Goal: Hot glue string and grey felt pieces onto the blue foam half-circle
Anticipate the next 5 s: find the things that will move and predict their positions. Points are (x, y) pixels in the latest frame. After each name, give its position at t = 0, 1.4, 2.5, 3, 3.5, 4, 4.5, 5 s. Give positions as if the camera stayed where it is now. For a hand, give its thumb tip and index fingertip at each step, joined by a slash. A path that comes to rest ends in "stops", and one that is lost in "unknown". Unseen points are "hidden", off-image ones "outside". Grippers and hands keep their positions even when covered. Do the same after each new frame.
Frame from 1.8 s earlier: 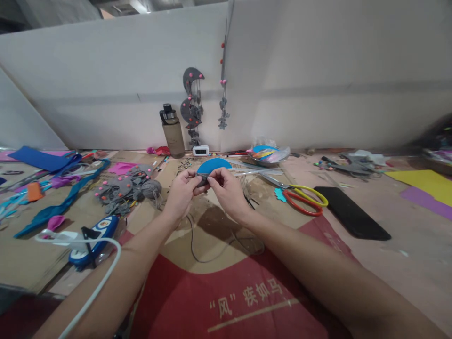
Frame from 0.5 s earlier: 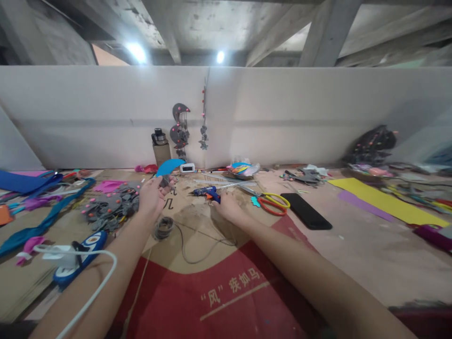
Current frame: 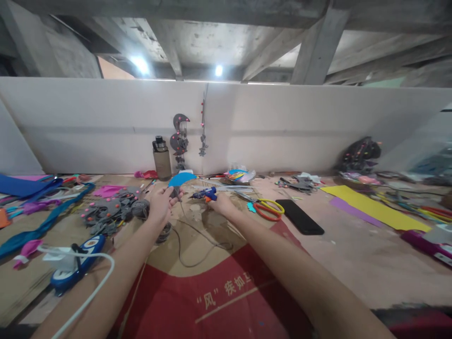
blue foam half-circle with grey wrapping: (181, 179) (192, 192) (197, 192) (198, 193) (196, 192) stops
grey yarn string: (189, 266) (198, 268) stops
left hand: (175, 187)/(174, 188) (190, 197)/(188, 198) (192, 198)/(189, 199) (193, 199)/(189, 200) (192, 197)/(188, 198) (191, 196)/(187, 198) stops

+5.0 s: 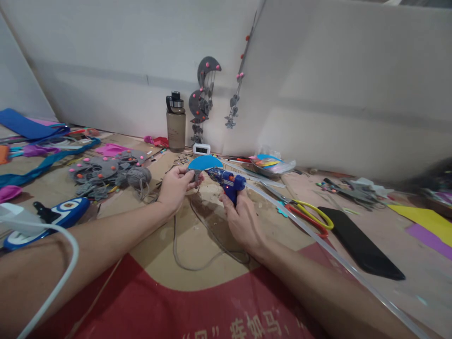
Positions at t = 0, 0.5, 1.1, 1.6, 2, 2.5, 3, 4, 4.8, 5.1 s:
blue foam half-circle with grey wrapping: (205, 164) (205, 164) (207, 167) (210, 168) (209, 169) (191, 154) (200, 157) (215, 171) stops
blue hot glue gun: (229, 182) (229, 181) (227, 183) (226, 185) (229, 185) (243, 178) (221, 189) hidden hidden hidden
left hand: (196, 170)/(192, 172) (197, 170)/(193, 172) (201, 172)/(196, 174) (202, 174)/(196, 175) (202, 174)/(196, 176) (185, 162)/(180, 163) (191, 164)/(185, 166) (204, 180)/(201, 174) (201, 176)/(198, 175) (199, 174)/(196, 176)
right hand: (223, 192)/(223, 195) (223, 193)/(223, 192) (221, 195)/(217, 190) (221, 197)/(220, 185) (221, 196)/(220, 190) (237, 182)/(237, 186) (221, 178)/(230, 178) (201, 179)/(206, 178) (211, 179)/(211, 183) (211, 180)/(209, 184)

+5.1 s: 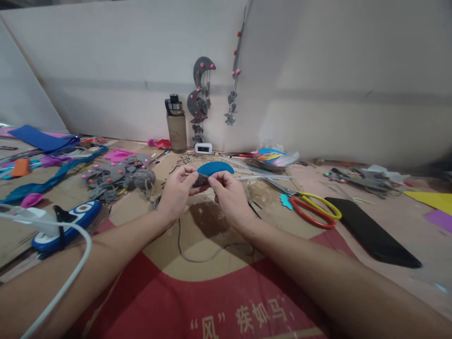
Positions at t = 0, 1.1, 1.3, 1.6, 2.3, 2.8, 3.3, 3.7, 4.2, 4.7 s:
left hand: (199, 172)/(197, 174) (200, 170)/(196, 172) (200, 170)/(196, 173) (200, 170)/(197, 174) (201, 170)/(201, 174) (200, 172)/(199, 174) (198, 172)/(201, 174) (194, 169)/(196, 173) (202, 177)/(201, 179) (211, 188)/(205, 180)
right hand: (211, 177)/(210, 181) (213, 175)/(212, 180) (214, 175)/(213, 179) (214, 175)/(212, 180) (214, 174)/(213, 180) (214, 175)/(213, 180) (214, 176)/(216, 181) (217, 175)/(220, 180) (217, 175)/(221, 179) (213, 178)/(213, 181)

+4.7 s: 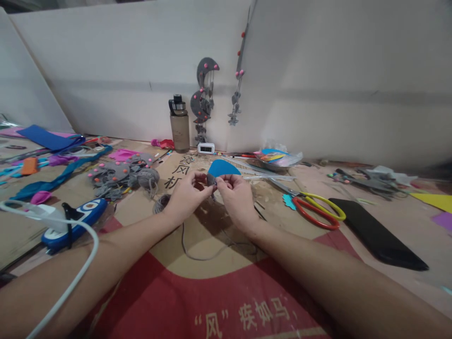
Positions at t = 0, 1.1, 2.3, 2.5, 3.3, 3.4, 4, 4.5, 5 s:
blue foam half-circle with grey wrapping: (222, 169) (197, 168) (196, 166) (196, 166) (199, 168) (199, 168) (199, 167) (198, 167) (194, 163)
left hand: (214, 187)/(208, 180) (209, 178)/(203, 182) (206, 175)/(204, 180) (204, 174)/(204, 177) (204, 177)/(206, 178) (203, 177)/(206, 178) (203, 177)/(204, 178) (204, 176)/(204, 178) (204, 173)/(202, 177)
right hand: (217, 177)/(217, 180) (212, 187)/(208, 184) (212, 184)/(212, 176) (213, 181)/(215, 180) (216, 184)/(217, 173) (216, 184)/(217, 173) (216, 184)/(216, 174) (216, 184)/(218, 173) (210, 185)/(217, 179)

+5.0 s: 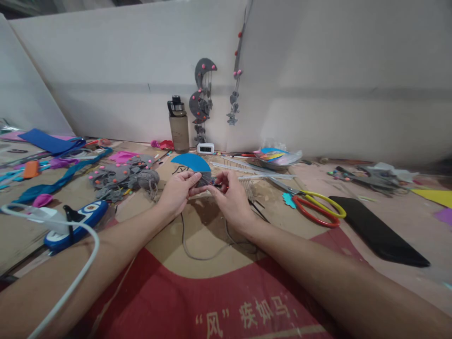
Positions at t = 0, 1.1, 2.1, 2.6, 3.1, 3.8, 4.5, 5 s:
blue foam half-circle with grey wrapping: (194, 164) (200, 166) (183, 159) (187, 162) (182, 160) (183, 163) stops
blue hot glue gun: (221, 186) (221, 186) (221, 186) (221, 183) (234, 161) (216, 174) (213, 178) (213, 178)
left hand: (203, 173)/(201, 177) (205, 177)/(203, 179) (193, 168)/(187, 170) (196, 171)/(191, 173) (191, 169)/(187, 170) (195, 171)/(190, 176) stops
right hand: (210, 185)/(216, 180) (210, 184)/(204, 182) (214, 178)/(210, 178) (224, 190)/(228, 187) (230, 175)/(229, 167) (214, 186)/(215, 182) stops

